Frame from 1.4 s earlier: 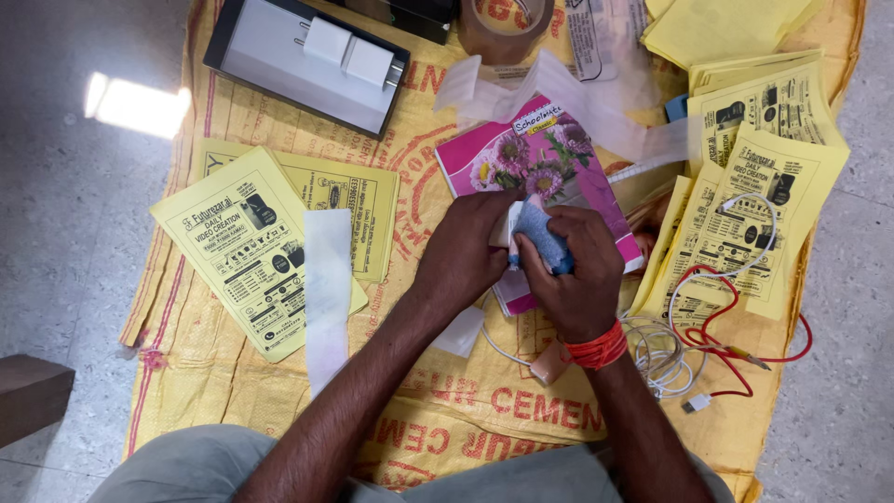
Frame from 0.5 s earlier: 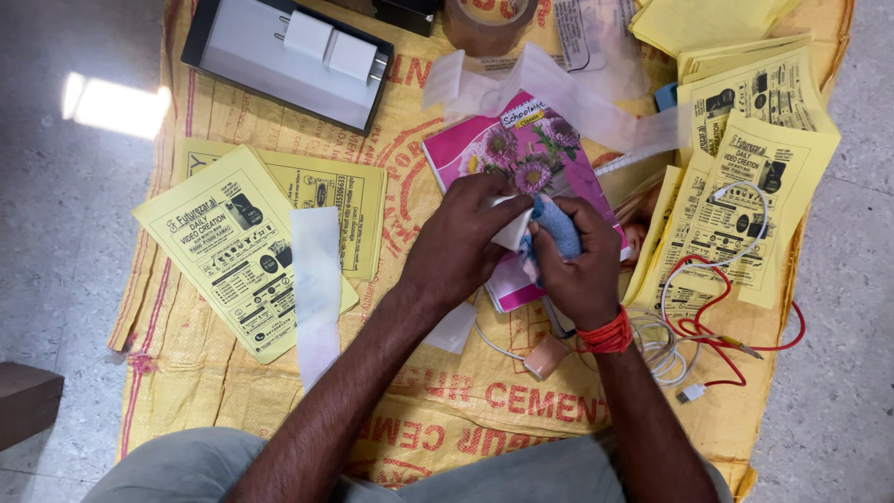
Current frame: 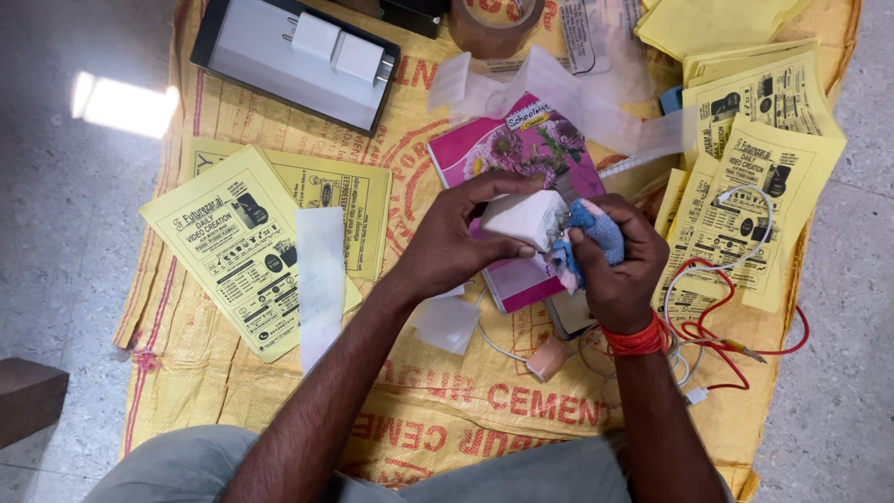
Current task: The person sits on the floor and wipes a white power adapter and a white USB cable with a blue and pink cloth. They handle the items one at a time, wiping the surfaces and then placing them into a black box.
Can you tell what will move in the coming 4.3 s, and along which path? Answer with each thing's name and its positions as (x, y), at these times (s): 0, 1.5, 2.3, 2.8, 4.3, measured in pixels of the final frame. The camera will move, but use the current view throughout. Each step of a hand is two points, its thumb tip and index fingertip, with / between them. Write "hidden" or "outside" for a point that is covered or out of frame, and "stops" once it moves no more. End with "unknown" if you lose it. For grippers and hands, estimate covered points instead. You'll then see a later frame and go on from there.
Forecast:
blue and pink cloth: (590, 238) (506, 246) (558, 231) (527, 241) (520, 195)
large white power adapter: (522, 221) (509, 207) (512, 204) (520, 205) (474, 148)
left hand: (531, 256)/(544, 188) (497, 228)/(520, 163) (539, 256)/(488, 119) (512, 243)/(521, 146) (501, 171)/(476, 142)
right hand: (574, 228)/(581, 210) (505, 256)/(512, 249) (546, 215)/(552, 201) (513, 250)/(533, 246) (484, 205)/(522, 168)

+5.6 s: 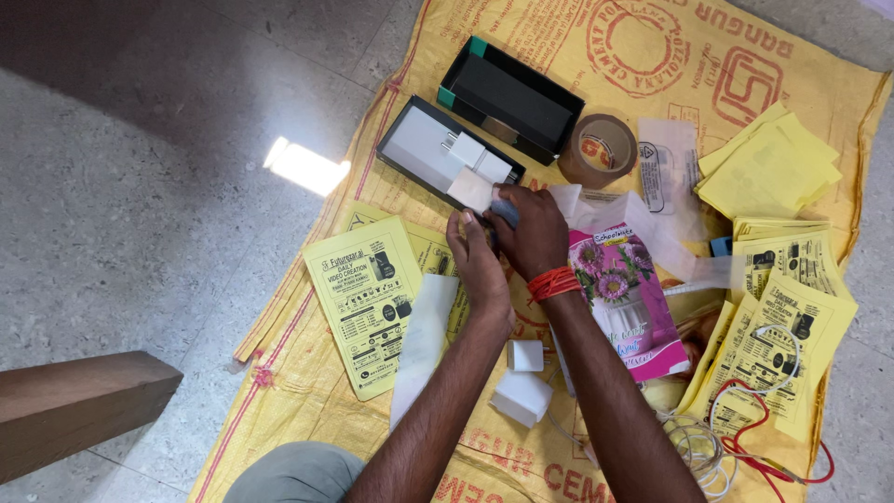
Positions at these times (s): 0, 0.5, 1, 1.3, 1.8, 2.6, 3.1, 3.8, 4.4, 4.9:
blue and pink cloth: (503, 210) (545, 323) (544, 360) (601, 343) (655, 313) (637, 323) (636, 333) (651, 329) (636, 329) (635, 329)
small white power adapter: (525, 355) (525, 355) (522, 348) (590, 309) (584, 295) (594, 293) (614, 296) (608, 308) (595, 303) (591, 308)
left hand: (466, 218)/(456, 216) (466, 221)/(453, 216) (495, 220)/(445, 212) (589, 265)/(576, 235) (580, 274)/(589, 270) (597, 272)/(611, 267) (619, 310)/(627, 267) (620, 330)/(631, 284) (606, 326)/(617, 282) (606, 328)/(615, 288)
right hand: (487, 214)/(499, 192) (524, 331)/(536, 299) (527, 368)/(535, 333) (586, 327)/(602, 305) (654, 324)/(686, 295) (628, 335)/(648, 315) (622, 335)/(644, 323) (638, 326)/(657, 321) (627, 334)/(643, 329) (622, 331)/(637, 328)

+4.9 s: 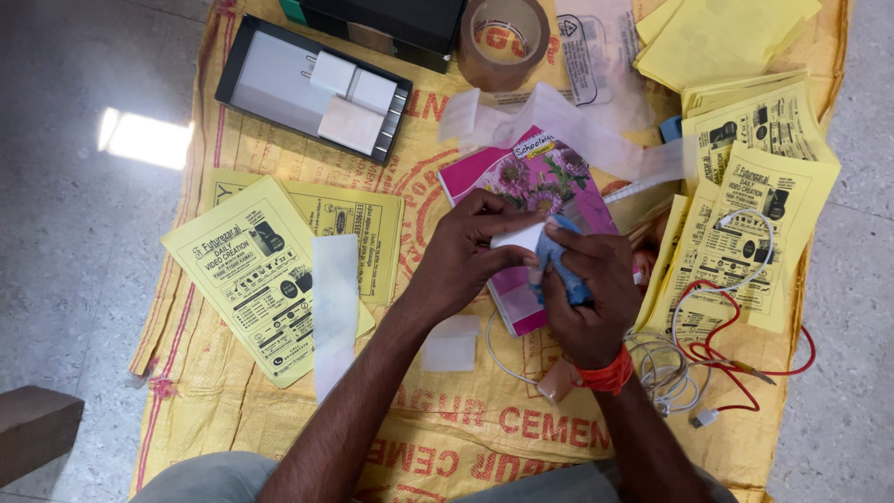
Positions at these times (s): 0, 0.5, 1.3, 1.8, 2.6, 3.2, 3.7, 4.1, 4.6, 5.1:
blue and pink cloth: (562, 261) (579, 250) (541, 271) (552, 256) (545, 257) (561, 243) (567, 253) (561, 257) (551, 258) (567, 250)
small white power adapter: (520, 240) (509, 227) (492, 226) (513, 245) (518, 219) (524, 222) (539, 241) (540, 251) (540, 238) (529, 255)
left hand: (533, 263)/(539, 215) (528, 261)/(514, 194) (463, 187)/(499, 212) (489, 202)/(531, 256) (524, 227)/(541, 220) (513, 218)/(536, 236) (529, 232)/(541, 265) (532, 235)/(542, 277) (529, 236)/(547, 242) (556, 293)/(548, 226)
right hand: (550, 265)/(561, 262) (568, 251)/(594, 243) (531, 283)/(548, 279) (545, 266)/(549, 249) (535, 260)/(548, 247) (532, 263)/(556, 245) (548, 256)/(578, 241) (521, 274)/(562, 231) (549, 271)/(565, 221) (549, 253)/(571, 219)

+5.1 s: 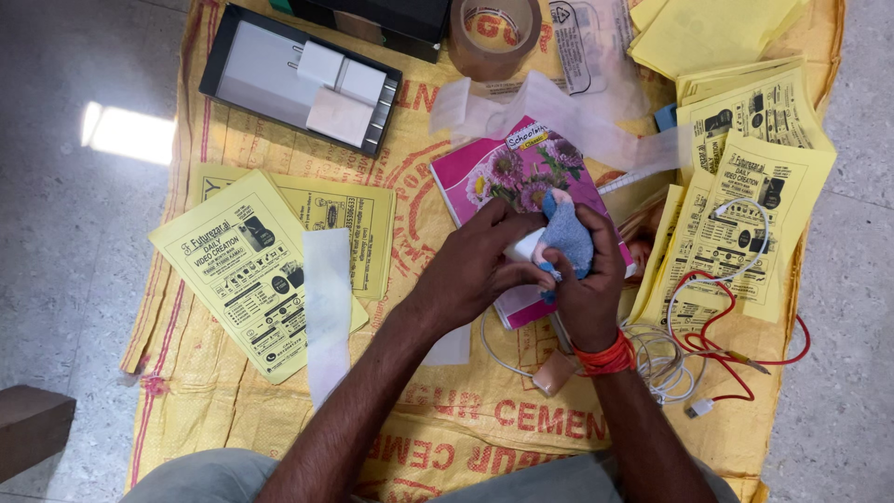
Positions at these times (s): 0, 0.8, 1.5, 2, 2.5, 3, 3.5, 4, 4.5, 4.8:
blue and pink cloth: (566, 240) (564, 245) (554, 233) (577, 236) (593, 241) (605, 240) (579, 250) (550, 240) (544, 237) (484, 225)
small white power adapter: (527, 247) (527, 233) (527, 233) (528, 226) (540, 227) (540, 218) (535, 213) (527, 207) (523, 209) (459, 179)
left hand: (554, 286)/(547, 217) (519, 262)/(547, 178) (515, 258)/(542, 200) (528, 262)/(549, 188) (536, 254)/(558, 193) (535, 244)/(547, 187) (524, 222)/(535, 167) (526, 226)/(526, 189) (519, 244)/(521, 191) (443, 226)/(431, 185)
right hand: (548, 244)/(571, 209) (546, 249)/(566, 201) (517, 247)/(541, 210) (568, 231)/(557, 218) (574, 227)/(572, 206) (619, 220)/(605, 204) (565, 235)/(552, 226) (524, 237)/(549, 211) (506, 247)/(530, 209) (453, 232)/(471, 194)

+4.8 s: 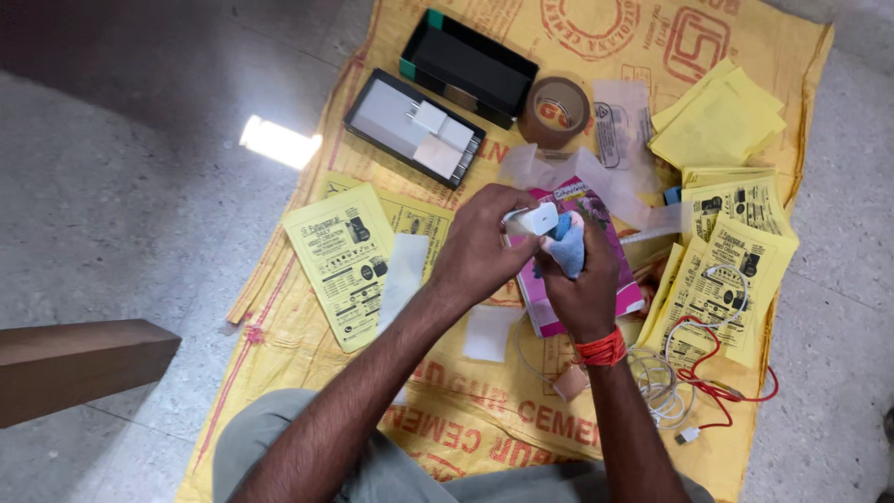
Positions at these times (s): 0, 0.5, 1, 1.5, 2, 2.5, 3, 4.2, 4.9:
blue and pink cloth: (564, 243) (491, 160) (438, 137) (436, 147) (444, 166) (578, 228) (575, 293) (614, 338) (650, 345)
small white power adapter: (534, 219) (456, 177) (423, 136) (421, 137) (425, 136) (434, 142) stops
left hand: (534, 239)/(530, 208) (457, 192)/(464, 157) (418, 163)/(403, 163) (394, 153)/(402, 154) (393, 147)/(403, 155) (409, 143)/(400, 138) (521, 310)/(526, 259) (531, 311)/(527, 262) (523, 299)/(520, 253)
right hand: (538, 247)/(556, 219) (457, 180)/(469, 163) (428, 152)/(433, 123) (429, 155)/(431, 133) (447, 180)/(430, 142) (567, 242)/(577, 206) (572, 311)/(577, 285) (618, 352)/(613, 316) (663, 358)/(661, 333)

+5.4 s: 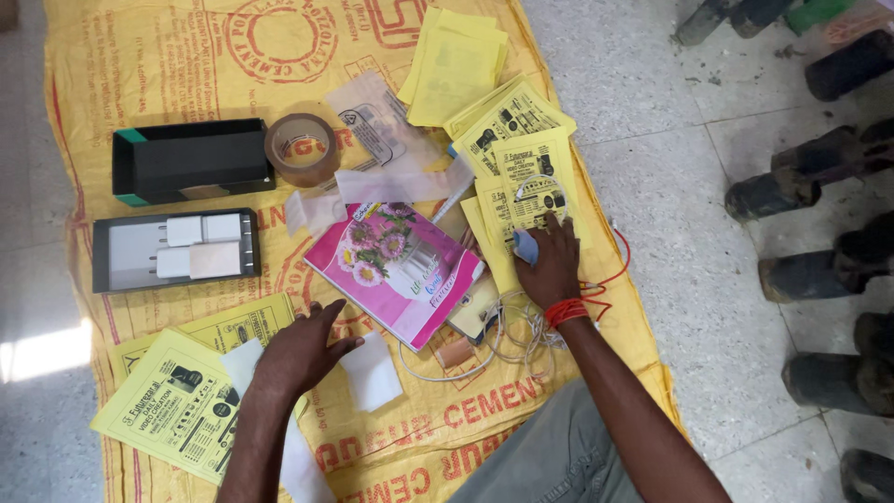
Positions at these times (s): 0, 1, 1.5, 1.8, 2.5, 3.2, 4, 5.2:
blue and pink cloth: (525, 247) (471, 286) (431, 282) (437, 276) (400, 305) (406, 286) (388, 303) (399, 292)
white USB cable: (538, 210) (427, 231) (385, 232) (370, 243) (390, 243) (360, 234) (363, 236) (392, 225)
left hand: (361, 340)/(339, 299) (341, 294)/(294, 243) (334, 294)/(336, 272) (323, 287)/(333, 288) (383, 315)/(387, 310) (338, 294)/(353, 295) (342, 293)/(355, 300) (363, 291)/(373, 286)
right hand: (517, 258)/(527, 228) (446, 282)/(464, 265) (411, 292)/(417, 270) (415, 289)/(428, 256) (398, 320)/(385, 286) (408, 299)/(397, 263) (401, 311)/(391, 288) (404, 308)/(401, 284)

